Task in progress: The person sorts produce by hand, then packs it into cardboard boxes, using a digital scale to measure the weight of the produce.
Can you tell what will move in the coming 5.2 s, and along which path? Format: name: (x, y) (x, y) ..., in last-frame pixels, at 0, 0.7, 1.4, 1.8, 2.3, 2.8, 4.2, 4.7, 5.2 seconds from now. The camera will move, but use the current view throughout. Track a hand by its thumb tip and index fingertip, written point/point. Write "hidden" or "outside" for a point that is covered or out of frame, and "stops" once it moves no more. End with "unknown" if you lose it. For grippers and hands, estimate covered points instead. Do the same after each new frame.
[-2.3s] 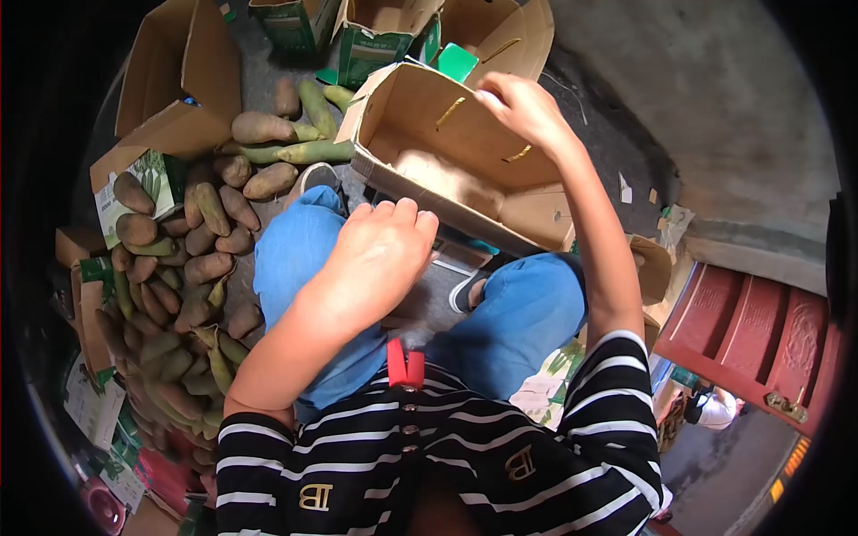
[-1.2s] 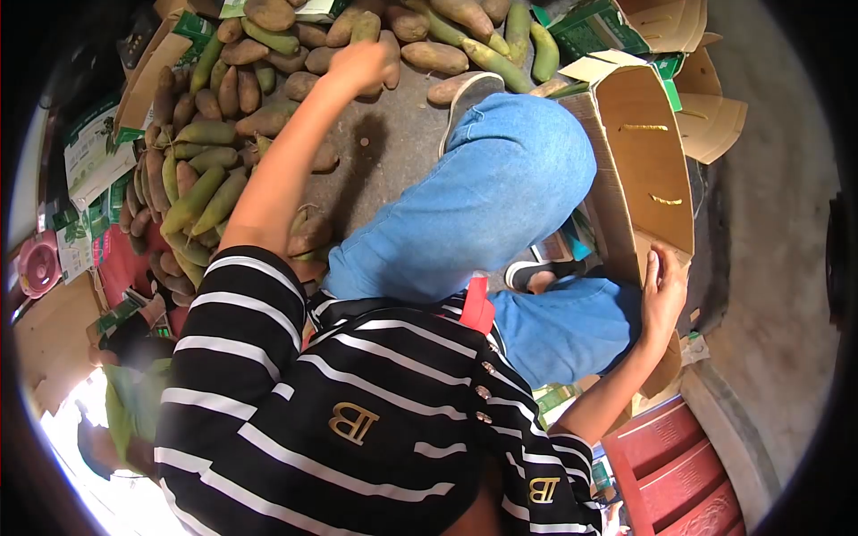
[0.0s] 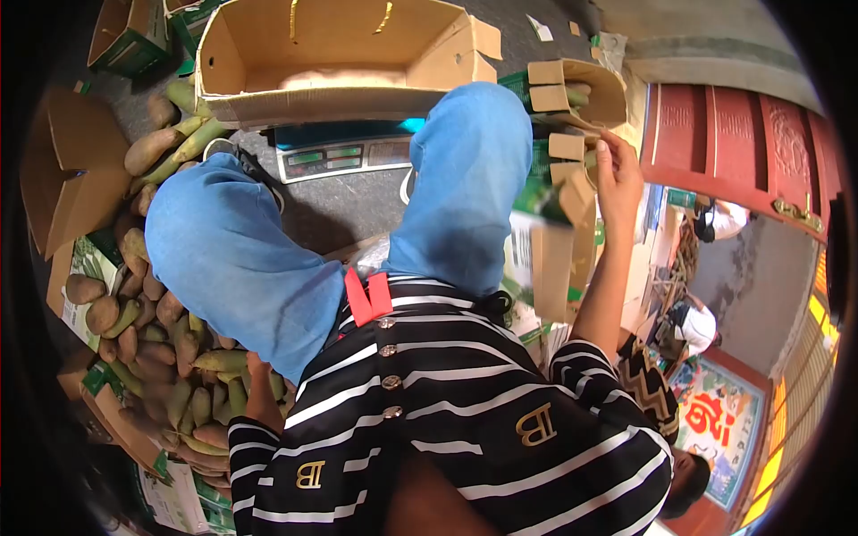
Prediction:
cardboard box with green flap: (556, 248) (535, 177) (556, 102) (537, 18) outside outside outside stops
cardboard box packed with radishes: (576, 96) (576, 96) (576, 96) (576, 96) (576, 96) (576, 96) (582, 222) (578, 211) (602, 205)
green radish: hidden (103, 73) (374, 74) stops
right hand: (602, 143)/(605, 136) (522, 243)/(529, 242) (556, 134)/(561, 141) (538, 47)/(549, 54) outside outside (561, 253)/(560, 255) (565, 230)/(570, 232) (539, 127)/(542, 112)

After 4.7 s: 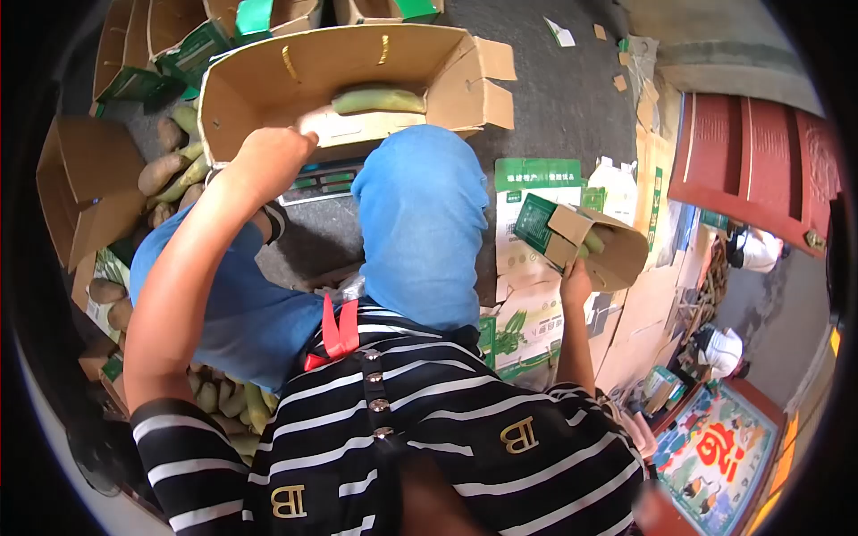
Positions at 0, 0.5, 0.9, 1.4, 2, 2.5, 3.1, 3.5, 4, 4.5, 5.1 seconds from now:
cardboard box packed with radishes: (583, 244) (583, 262) (583, 262) (583, 262) (583, 262) hidden hidden hidden hidden hidden hidden
green and white cardboard box: hidden hidden (703, 311) (560, 162) (528, 137) outside outside stops
left hand: (290, 154)/(298, 147) (285, 163)/(289, 149) (271, 166)/(274, 167) (256, 169)/(249, 159) (268, 164)/(263, 155) (270, 159)/(274, 151) (288, 158)/(290, 151) (292, 160)/(294, 148) (287, 166)/(291, 148) (302, 161)/(301, 149) (348, 145)/(345, 117)
right hand: (568, 264)/(574, 266) (515, 166)/(520, 147) (426, 126)/(434, 108) (559, 135)/(596, 115) (513, 186)/(525, 182) (482, 4)/outside (368, 0)/outside unknown

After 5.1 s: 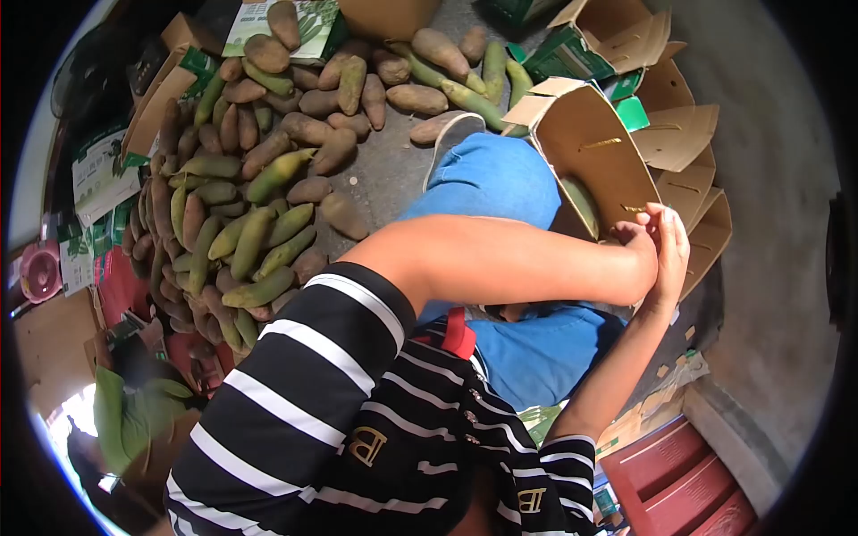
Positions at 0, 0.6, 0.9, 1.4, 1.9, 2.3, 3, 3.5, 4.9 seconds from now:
green and white cardboard box: hidden hidden hidden (591, 415) (588, 406) (587, 404) (687, 327) (694, 319) (683, 314)
green radish: hidden hidden hidden hidden (420, 56) (679, 226) (607, 245) hidden hidden
left hand: (607, 276)/(617, 259) (350, 120)/(352, 107) (310, 228)/(296, 210) (371, 205)/(353, 197) (434, 67)/(412, 46) (665, 251)/(695, 221) (585, 241)/(592, 236) (589, 252)/(588, 246) (293, 194)/(273, 175)
right hand: (668, 212)/(652, 207) (594, 244)/(608, 229) (585, 244)/(599, 230) (668, 382)/(681, 385) (569, 418)/(578, 429) (551, 423)/(554, 426) (671, 340)/(675, 340) (699, 319)/(703, 310) (580, 236)/(587, 227)

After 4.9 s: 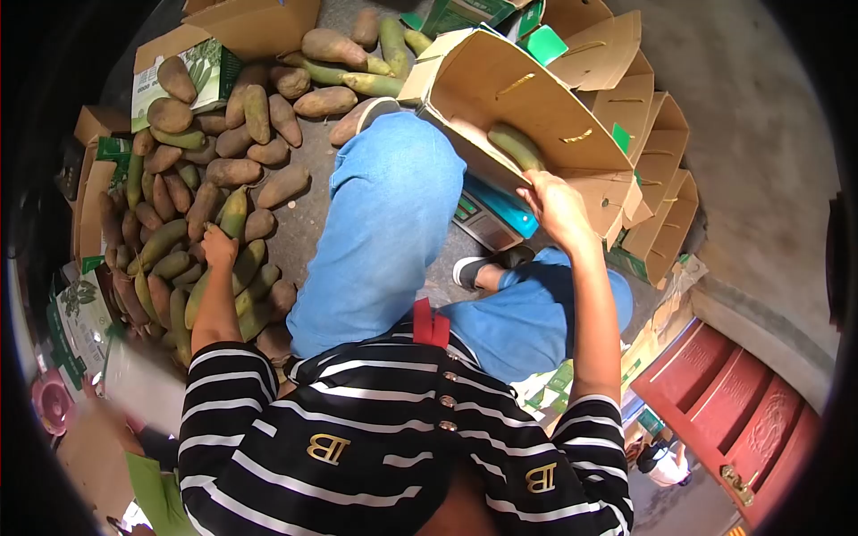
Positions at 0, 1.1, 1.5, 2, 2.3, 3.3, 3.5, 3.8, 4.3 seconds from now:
green radish with yellowish tip: (232, 217) (512, 79) (494, 126) (494, 126) (494, 126) (494, 126) (494, 126) hidden hidden
green radish: hidden hidden hidden (225, 242) (224, 244) (527, 84) (484, 119) stops
left hand: (238, 241)/(214, 229) (487, 90)/(477, 36) (265, 207)/(256, 195) (245, 280)/(232, 264) (256, 279)/(239, 263) (514, 121)/(541, 71) (435, 78)/(432, 49) (248, 213)/(239, 195) (229, 277)/(222, 263)

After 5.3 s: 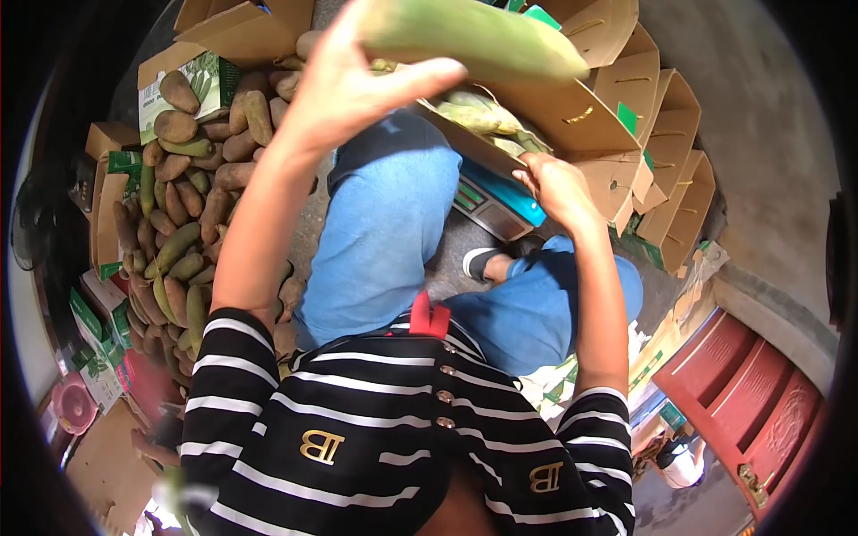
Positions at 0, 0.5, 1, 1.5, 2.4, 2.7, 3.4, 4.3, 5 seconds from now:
green radish: (469, 38) (525, 122) (525, 122) (525, 122) hidden hidden hidden hidden hidden
green radish: hidden hidden hidden (273, 260) (522, 125) (522, 125) (522, 125) hidden hidden
green radish with long root: hidden (267, 281) (267, 281) (267, 281) (267, 281) (270, 279) (281, 227) (595, 180) (549, 140)
left hand: (459, 77)/outside (282, 191)/(270, 185) (266, 316)/(252, 293) (280, 255)/(260, 248) (270, 197)/(254, 184) (268, 303)/(253, 290) (285, 237)/(286, 242) (580, 163)/(591, 132) (524, 142)/(525, 118)
right hand: (521, 173)/(526, 163) (521, 171)/(526, 163) (518, 172)/(525, 157) (518, 171)/(524, 158) (516, 175)/(522, 164) (516, 175)/(521, 161) (520, 175)/(523, 161) (523, 173)/(527, 169) (534, 165)/(546, 167)

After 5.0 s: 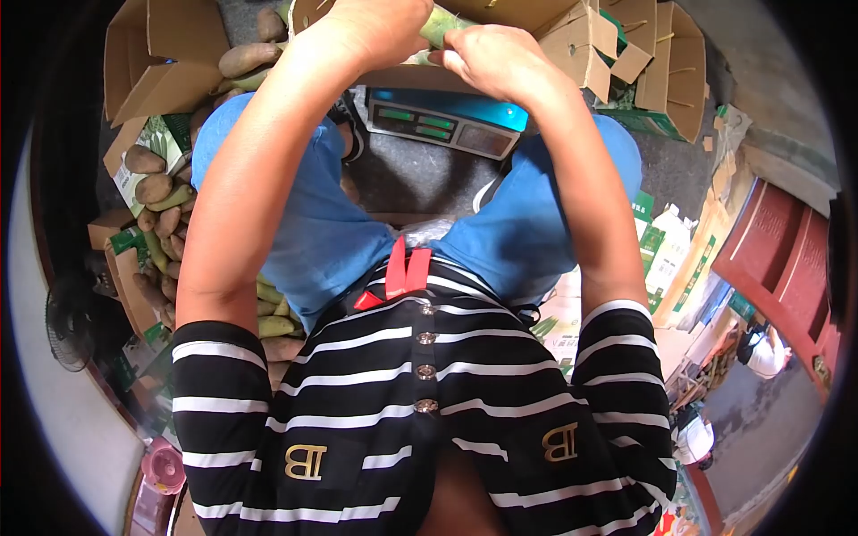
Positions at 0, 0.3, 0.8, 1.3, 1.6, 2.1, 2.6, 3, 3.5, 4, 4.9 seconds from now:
open cardboard box with yellow handles: (449, 33) (449, 33) (449, 33) (447, 23) (448, 27) (630, 135) (617, 310) stops
green and white cardboard box: (670, 74) (670, 74) (670, 74) (670, 74) (670, 74) (670, 74) (670, 74) (670, 74) (680, 69) (678, 101) (731, 163)
green radish with long root: (440, 25) (419, 5) (420, 20) (402, 22) (402, 22) (402, 22) hidden hidden hidden hidden hidden
left hand: (410, 40)/(402, 18) (428, 72)/(413, 43) (436, 69)/(432, 65) (436, 67)/(435, 62) (446, 67)/(445, 55) (605, 160)/(608, 161) (598, 151)/(609, 139) (536, 92)/(540, 74) (477, 79)/(483, 66) (474, 83)/(479, 71) (460, 57)/(454, 37)
right hand: (440, 58)/(463, 56) (444, 29)/(459, 19) (429, 45)/(436, 10) outside outside (679, 171)/(681, 167) (610, 344)/(605, 349) (671, 306)/(674, 303) (669, 103)/(679, 99) (642, 118)/(647, 123) (769, 288)/(767, 289)

